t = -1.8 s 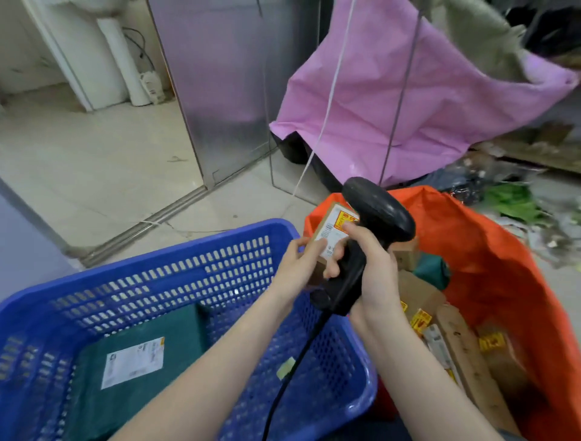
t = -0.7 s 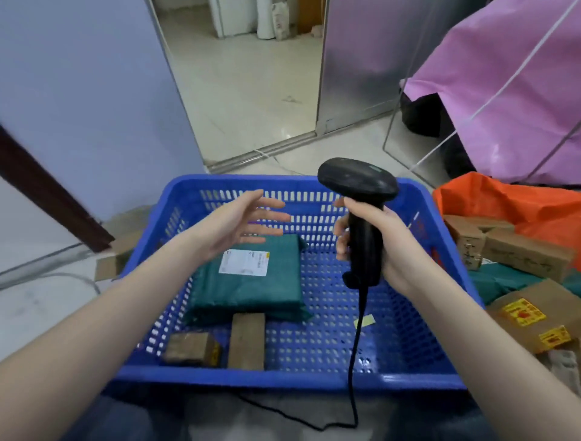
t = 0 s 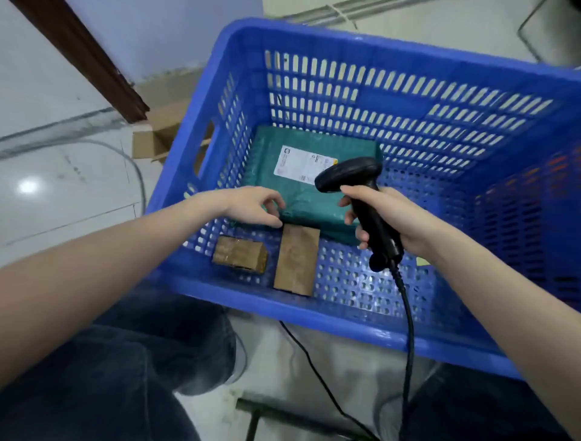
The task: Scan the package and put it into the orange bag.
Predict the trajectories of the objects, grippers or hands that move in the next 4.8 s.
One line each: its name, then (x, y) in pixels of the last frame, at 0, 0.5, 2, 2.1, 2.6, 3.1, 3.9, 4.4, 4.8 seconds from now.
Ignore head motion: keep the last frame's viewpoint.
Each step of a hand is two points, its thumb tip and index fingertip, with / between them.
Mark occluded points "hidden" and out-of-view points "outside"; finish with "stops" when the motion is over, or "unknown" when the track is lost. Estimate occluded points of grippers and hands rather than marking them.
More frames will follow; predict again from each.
black barcode scanner: (365, 206) (348, 226) outside outside outside outside outside outside (528, 168)
short cardboard box with fragile sticker: (240, 254) (245, 255) outside outside outside outside hidden hidden hidden
left hand: (282, 226)/(283, 211) (246, 273)/(265, 233) outside outside outside outside outside outside (367, 141)/(368, 140)
right hand: (336, 187)/(336, 205) (323, 215)/(320, 232) outside outside outside outside outside outside (491, 146)/(479, 161)

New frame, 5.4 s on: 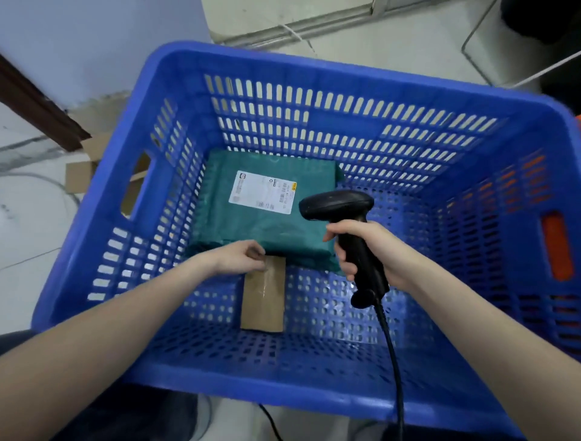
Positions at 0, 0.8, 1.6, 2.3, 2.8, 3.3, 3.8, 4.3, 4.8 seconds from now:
black barcode scanner: (350, 239) (349, 260) (422, 231) outside outside outside outside outside outside
long cardboard box with fragile sticker: (264, 294) (264, 297) (295, 241) outside outside outside outside outside outside
left hand: (265, 266)/(265, 255) (252, 279)/(293, 277) (249, 255)/(296, 198) outside/(496, 0) outside/(437, 10) outside outside/(374, 12) outside outside
right hand: (323, 228)/(324, 241) (324, 254)/(324, 268) (379, 220)/(376, 231) outside outside outside/(575, 15) outside (562, 102)/outside outside

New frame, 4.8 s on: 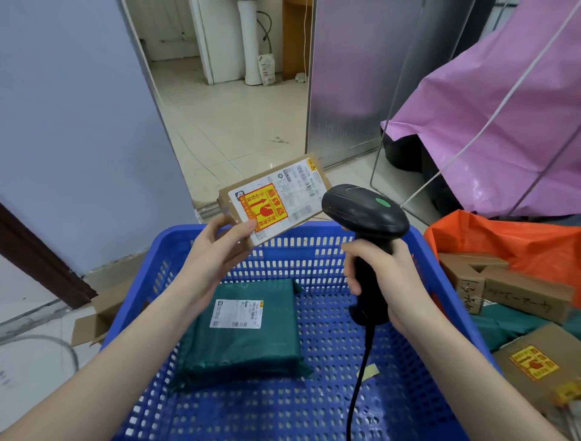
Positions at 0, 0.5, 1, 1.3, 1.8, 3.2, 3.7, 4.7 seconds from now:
black barcode scanner: (369, 242) (576, 245) outside outside outside (289, 313) (297, 320) (321, 348)
long cardboard box with fragile sticker: (277, 198) (410, 230) outside outside hidden hidden hidden hidden
green plastic mailer package: (240, 331) (240, 331) (240, 331) (240, 331) (240, 331) (240, 331) (244, 330) (280, 359)
left hand: (254, 223)/(245, 214) (390, 247)/(370, 238) outside outside outside (215, 303)/(201, 305) (206, 314)/(179, 320) (268, 363)/(242, 323)
right hand: (342, 244)/(348, 267) (535, 229)/(542, 245) outside outside outside (273, 312)/(275, 311) (283, 323)/(282, 318) (306, 347)/(310, 348)

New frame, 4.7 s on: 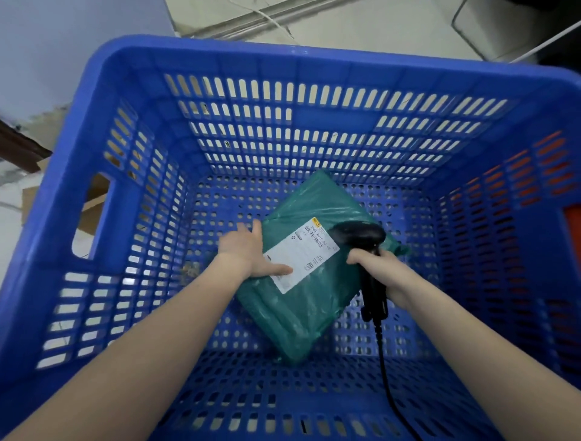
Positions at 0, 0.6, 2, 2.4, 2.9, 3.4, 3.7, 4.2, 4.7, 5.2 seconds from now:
black barcode scanner: (365, 261) (367, 248) hidden hidden hidden hidden hidden hidden hidden hidden
green plastic mailer package: (307, 266) (308, 263) (462, 31) outside outside outside outside outside outside outside
left hand: (291, 268)/(255, 215) (278, 233)/(268, 235) unknown
right hand: (345, 258)/(348, 257) (350, 249)/(342, 245) unknown

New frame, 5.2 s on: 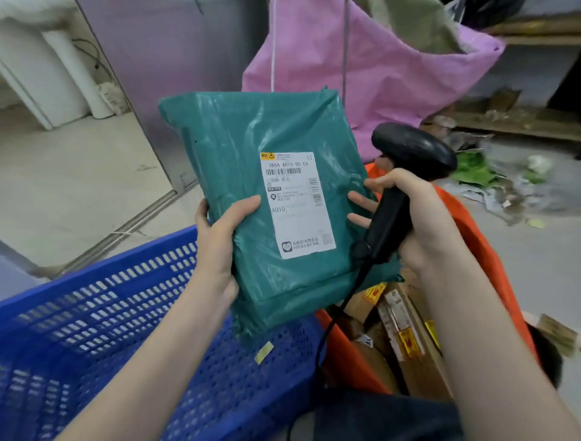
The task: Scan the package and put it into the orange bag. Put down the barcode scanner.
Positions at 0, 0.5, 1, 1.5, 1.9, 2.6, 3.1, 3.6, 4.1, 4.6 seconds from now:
black barcode scanner: (402, 184) (477, 207) (460, 210) (441, 208) (388, 199) (106, 187) outside outside outside outside
green plastic mailer package: (283, 207) (389, 245) (383, 266) (382, 267) (371, 260) (371, 260) (371, 260) hidden hidden hidden
left hand: (258, 204)/(232, 191) (384, 220)/(357, 222) (362, 248)/(354, 251) (366, 236)/(336, 237) (331, 203)/(333, 206) (130, 220)/(126, 196) outside outside outside outside
right hand: (369, 179)/(367, 172) (447, 199)/(446, 192) (431, 202)/(431, 193) (411, 201)/(408, 192) (357, 183)/(356, 183) (57, 167)/(78, 188) outside outside outside outside

